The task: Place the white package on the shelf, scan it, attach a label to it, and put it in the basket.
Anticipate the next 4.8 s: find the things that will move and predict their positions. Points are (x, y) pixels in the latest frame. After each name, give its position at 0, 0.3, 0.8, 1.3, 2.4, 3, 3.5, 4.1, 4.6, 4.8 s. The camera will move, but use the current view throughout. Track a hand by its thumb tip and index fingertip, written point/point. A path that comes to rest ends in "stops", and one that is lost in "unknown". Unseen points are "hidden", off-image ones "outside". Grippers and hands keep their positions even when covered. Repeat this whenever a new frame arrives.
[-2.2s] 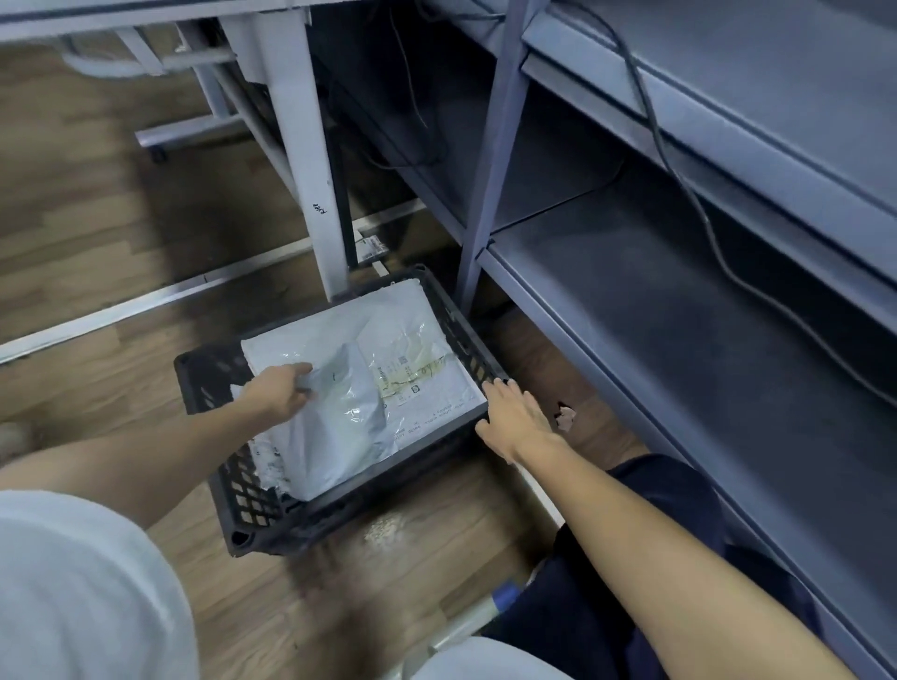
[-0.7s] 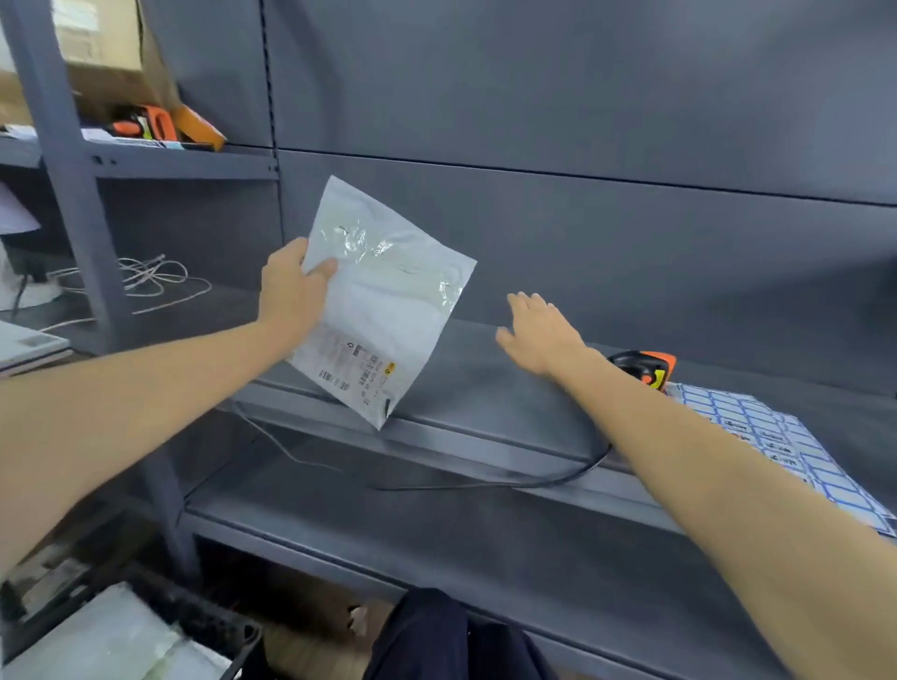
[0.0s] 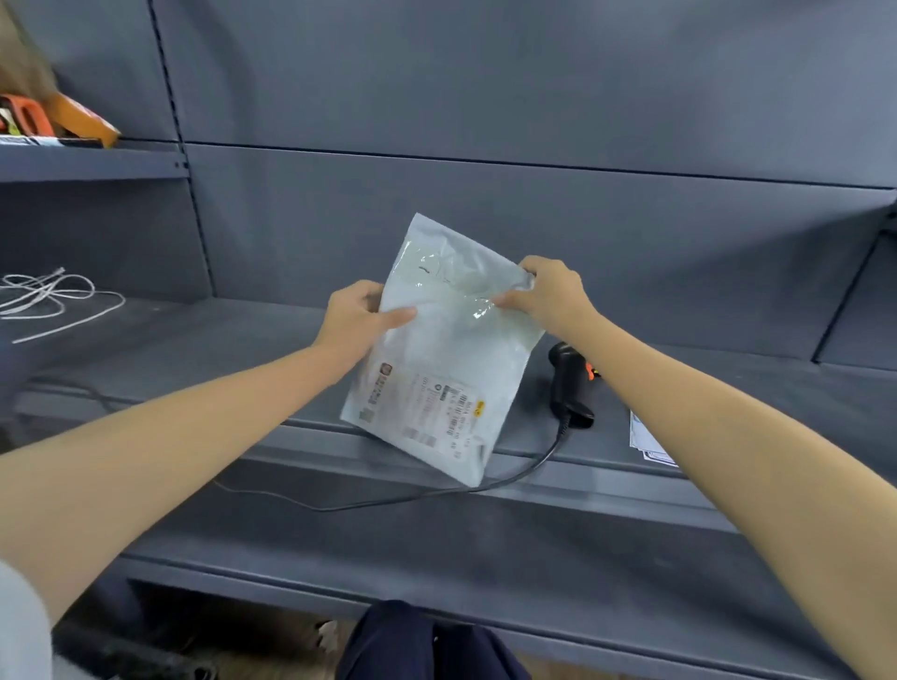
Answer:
small white poly mailer: (446, 351) (447, 337) (391, 277) (435, 310) (424, 323) (424, 323) (419, 323) (422, 366) (449, 384) (438, 391)
black and orange barcode scanner: (570, 383) (570, 383) (570, 383) (570, 383) (576, 366) (518, 352) (501, 345) (582, 352) (587, 367) (594, 367)
left hand: (414, 310)/(400, 300) (415, 338)/(409, 327) (387, 318)/(374, 316) (344, 303)/(304, 306) (361, 339)/(365, 316) (362, 342)/(365, 321) (362, 344)/(367, 324) (367, 361)/(356, 334) (427, 390)/(395, 338) (446, 407)/(418, 374)
right hand: (492, 296)/(512, 290) (484, 274)/(498, 250) (476, 315)/(478, 324) (500, 303)/(503, 294) (552, 381)/(583, 376) (504, 393)/(509, 387) (496, 393)/(498, 385) (558, 362)/(579, 363) (557, 381)/(594, 376) (565, 368)/(600, 378)

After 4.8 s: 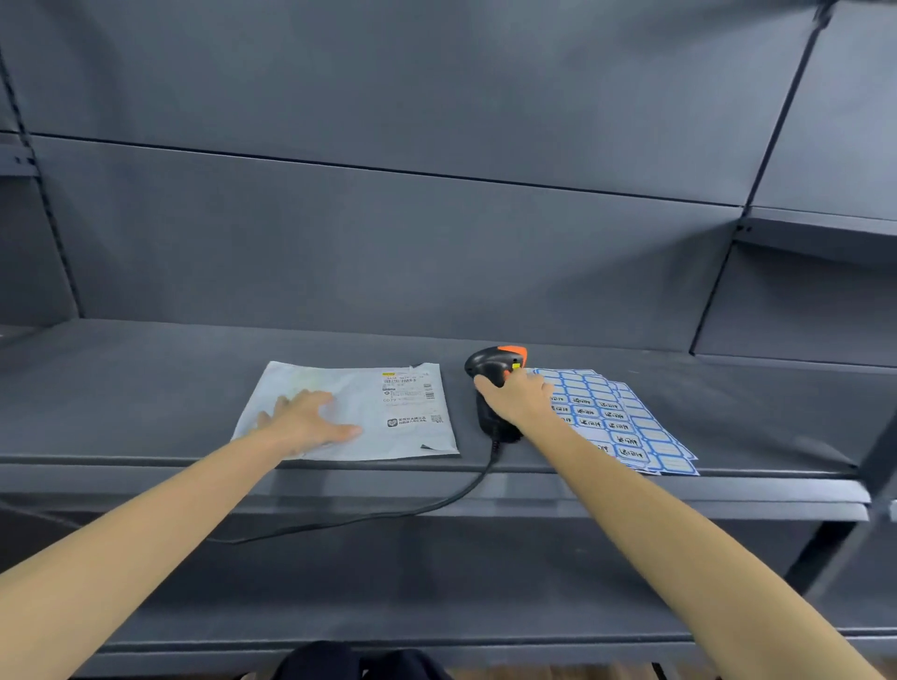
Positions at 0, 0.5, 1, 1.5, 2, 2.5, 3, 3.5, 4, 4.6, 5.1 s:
black and orange barcode scanner: (495, 384) (462, 394) stops
sheet of blue-bordered labels: (589, 414) (582, 417) (599, 385) (438, 305) (361, 374) (347, 377) (334, 366) (293, 363) (260, 368) (266, 372) (367, 350)
small blue-bordered label sticker: (597, 448) (597, 448) (607, 432) (454, 378) (385, 404) (377, 402) (387, 401) (432, 371) (411, 407) (408, 419) (411, 416)
small blue-bordered label sticker: (631, 453) (631, 453) (643, 425) (492, 372) (417, 396) (397, 391) (377, 386) (358, 382) (323, 390) (327, 394) (422, 392)
left hand: (363, 426)/(332, 393) (358, 424)/(336, 399) (362, 421)/(338, 399) (381, 315)/(371, 325) (362, 360)/(362, 344) (352, 363)/(351, 349) (341, 350)/(328, 327) (295, 349)/(282, 326) (262, 355)/(248, 332) (264, 354)/(249, 333) (369, 339)/(358, 310)
right hand: (481, 376)/(515, 382) (596, 409)/(623, 409) (605, 397)/(624, 395) (465, 304)/(467, 300) (396, 364)/(395, 326) (380, 401)/(380, 389) (381, 406)/(384, 406) (436, 368)/(442, 364) (411, 410)/(416, 401) (446, 413)/(405, 420) (419, 279)/(393, 312)

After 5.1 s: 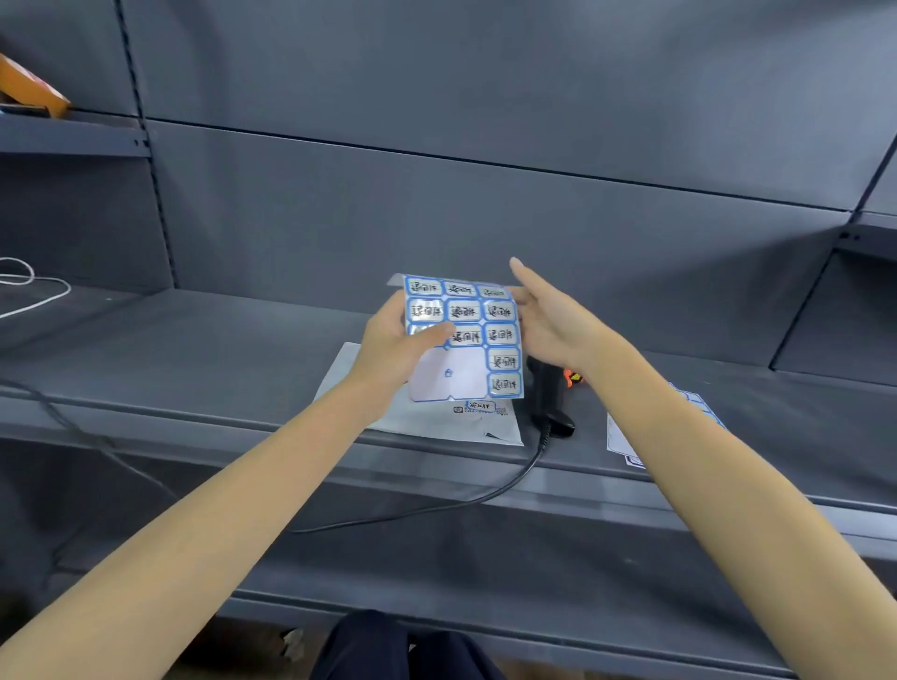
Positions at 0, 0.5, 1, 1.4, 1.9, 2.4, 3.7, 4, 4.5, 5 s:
small white poly mailer: (421, 409) (421, 409) (424, 395) (407, 369) (419, 343) (641, 381) outside outside outside outside
sheet of blue-bordered labels: (462, 336) (661, 379) (649, 420) (684, 467) stops
small blue-bordered label sticker: (479, 407) (479, 407) (479, 407) (460, 387) (484, 359) (706, 408) outside outside outside outside
small blue-bordered label sticker: (505, 383) (714, 429) hidden hidden hidden hidden hidden hidden hidden hidden
left hand: (452, 327)/(442, 298) (358, 355)/(325, 332) (364, 404)/(325, 380) (340, 369)/(340, 350) (355, 364)/(354, 341) (549, 381)/(548, 362) outside outside outside outside
right hand: (502, 271)/(471, 302) (676, 358)/(670, 360) (645, 383)/(673, 369) (558, 349)/(569, 327) (547, 342)/(553, 320) (774, 382)/(795, 342) outside outside outside outside

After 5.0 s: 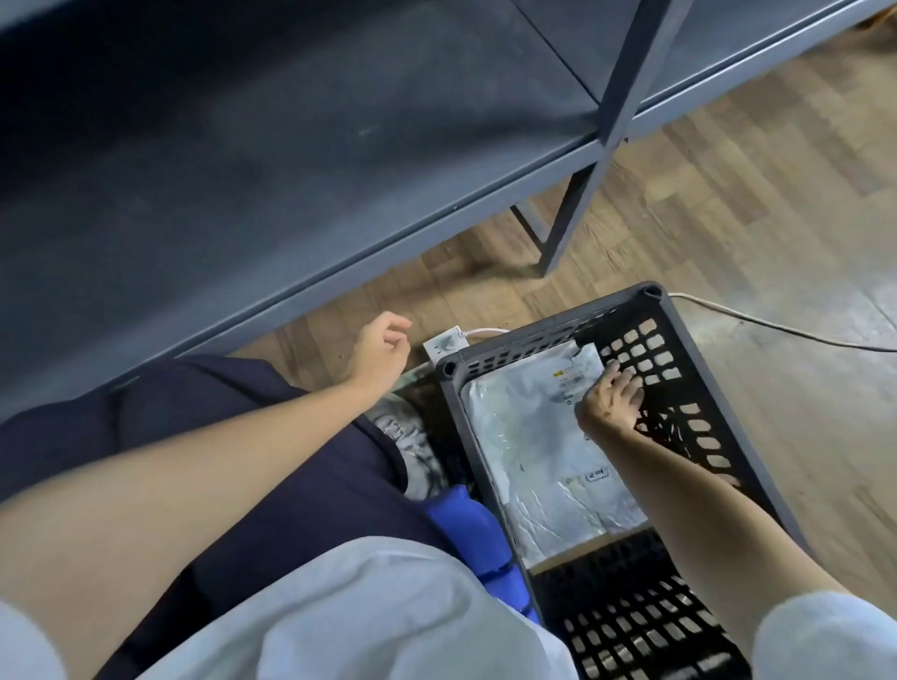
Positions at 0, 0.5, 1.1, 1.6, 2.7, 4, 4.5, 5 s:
small blue-bordered label sticker: (621, 431) (598, 433) (598, 433) hidden hidden hidden hidden hidden
left hand: (397, 337)/(411, 327) (346, 313)/(355, 287) outside outside outside outside unknown
right hand: (590, 396)/(619, 366) (574, 370)/(593, 384) (177, 250)/(203, 215) outside outside outside unknown

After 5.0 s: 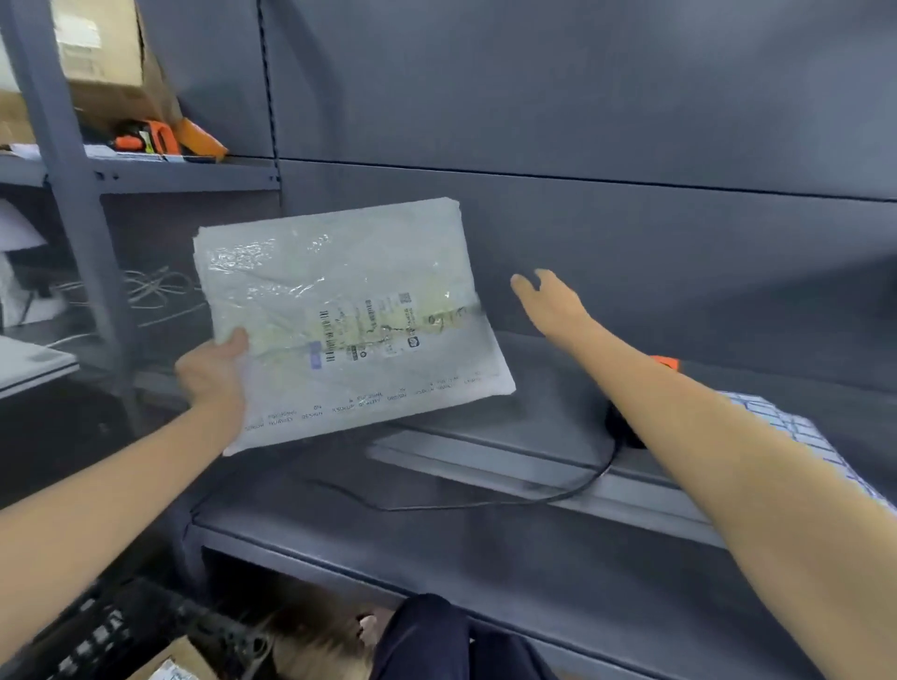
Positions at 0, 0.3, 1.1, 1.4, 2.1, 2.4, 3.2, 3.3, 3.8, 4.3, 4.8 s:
large white taped padded mailer: (350, 325) (460, 312) (518, 221) (499, 223) (479, 256) (497, 281) (493, 276) (501, 275) (515, 272) (513, 271) (512, 280)
black and orange barcode scanner: (631, 414) (631, 414) (631, 414) (631, 414) (631, 414) (631, 414) (652, 356) (639, 330) (516, 308) (525, 305) (658, 317)
left hand: (241, 323)/(239, 344) (352, 312)/(339, 326) (509, 289)/(477, 288) (465, 302)/(446, 286) (408, 318)/(399, 294) (436, 340)/(418, 307) (436, 343)/(423, 310) (445, 345)/(433, 312) (458, 347)/(446, 319) stops
right hand: (514, 277)/(535, 273) (560, 260)/(550, 294) (584, 278)/(584, 288) (622, 280)/(620, 311) (550, 306)/(566, 332) (566, 318)/(586, 346) (610, 344)/(639, 363) (606, 327)/(620, 336) (493, 329)/(494, 327) (506, 332)/(504, 324) (644, 332)/(647, 336)

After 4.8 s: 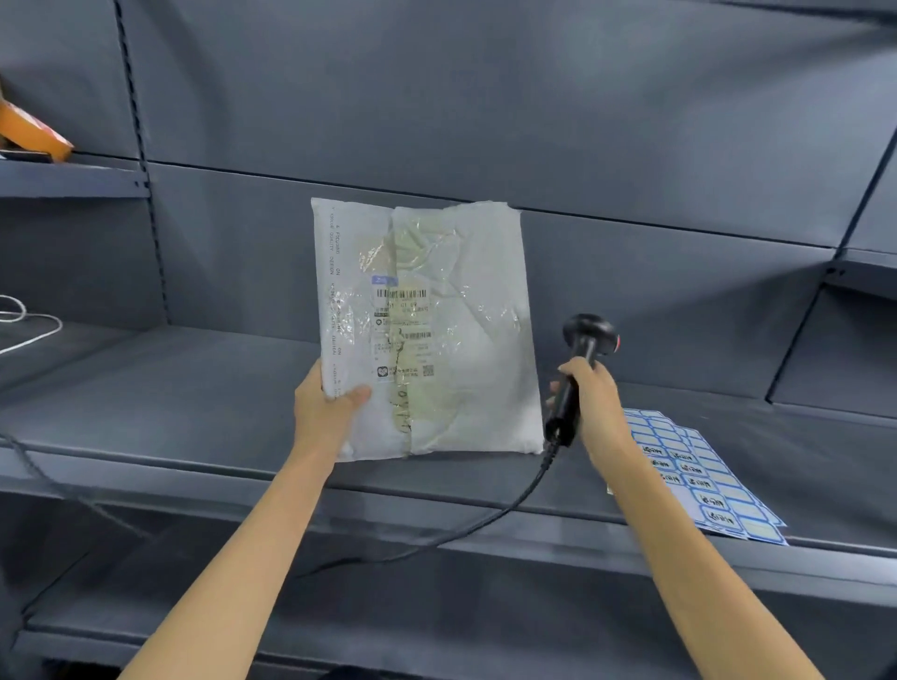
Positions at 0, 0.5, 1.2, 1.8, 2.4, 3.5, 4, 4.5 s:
large white taped padded mailer: (426, 331) (430, 347) (427, 423) (384, 452) stops
black and orange barcode scanner: (580, 367) (570, 413) (580, 417) (560, 427) stops
sheet of blue-bordered labels: (673, 470) (673, 470) (673, 470) (666, 469) (585, 344) (387, 376) (375, 382) (351, 378)
small blue-bordered label sticker: (722, 519) (722, 519) (722, 519) (722, 519) (637, 416) (444, 383) (439, 394) hidden
left hand: (367, 385)/(352, 354) (362, 391)/(347, 358) (308, 430)/(291, 424) (327, 433)/(285, 420) (424, 325)/(391, 340) (382, 362)/(384, 344) (388, 372)/(384, 348) (357, 369)/(343, 342)
right hand: (560, 363)/(563, 368) (537, 417)/(557, 424) (556, 402)/(585, 413) (649, 465)/(694, 458) (577, 316)/(589, 313) (423, 397)/(443, 368) (434, 383)/(433, 389) (451, 378)/(448, 383)

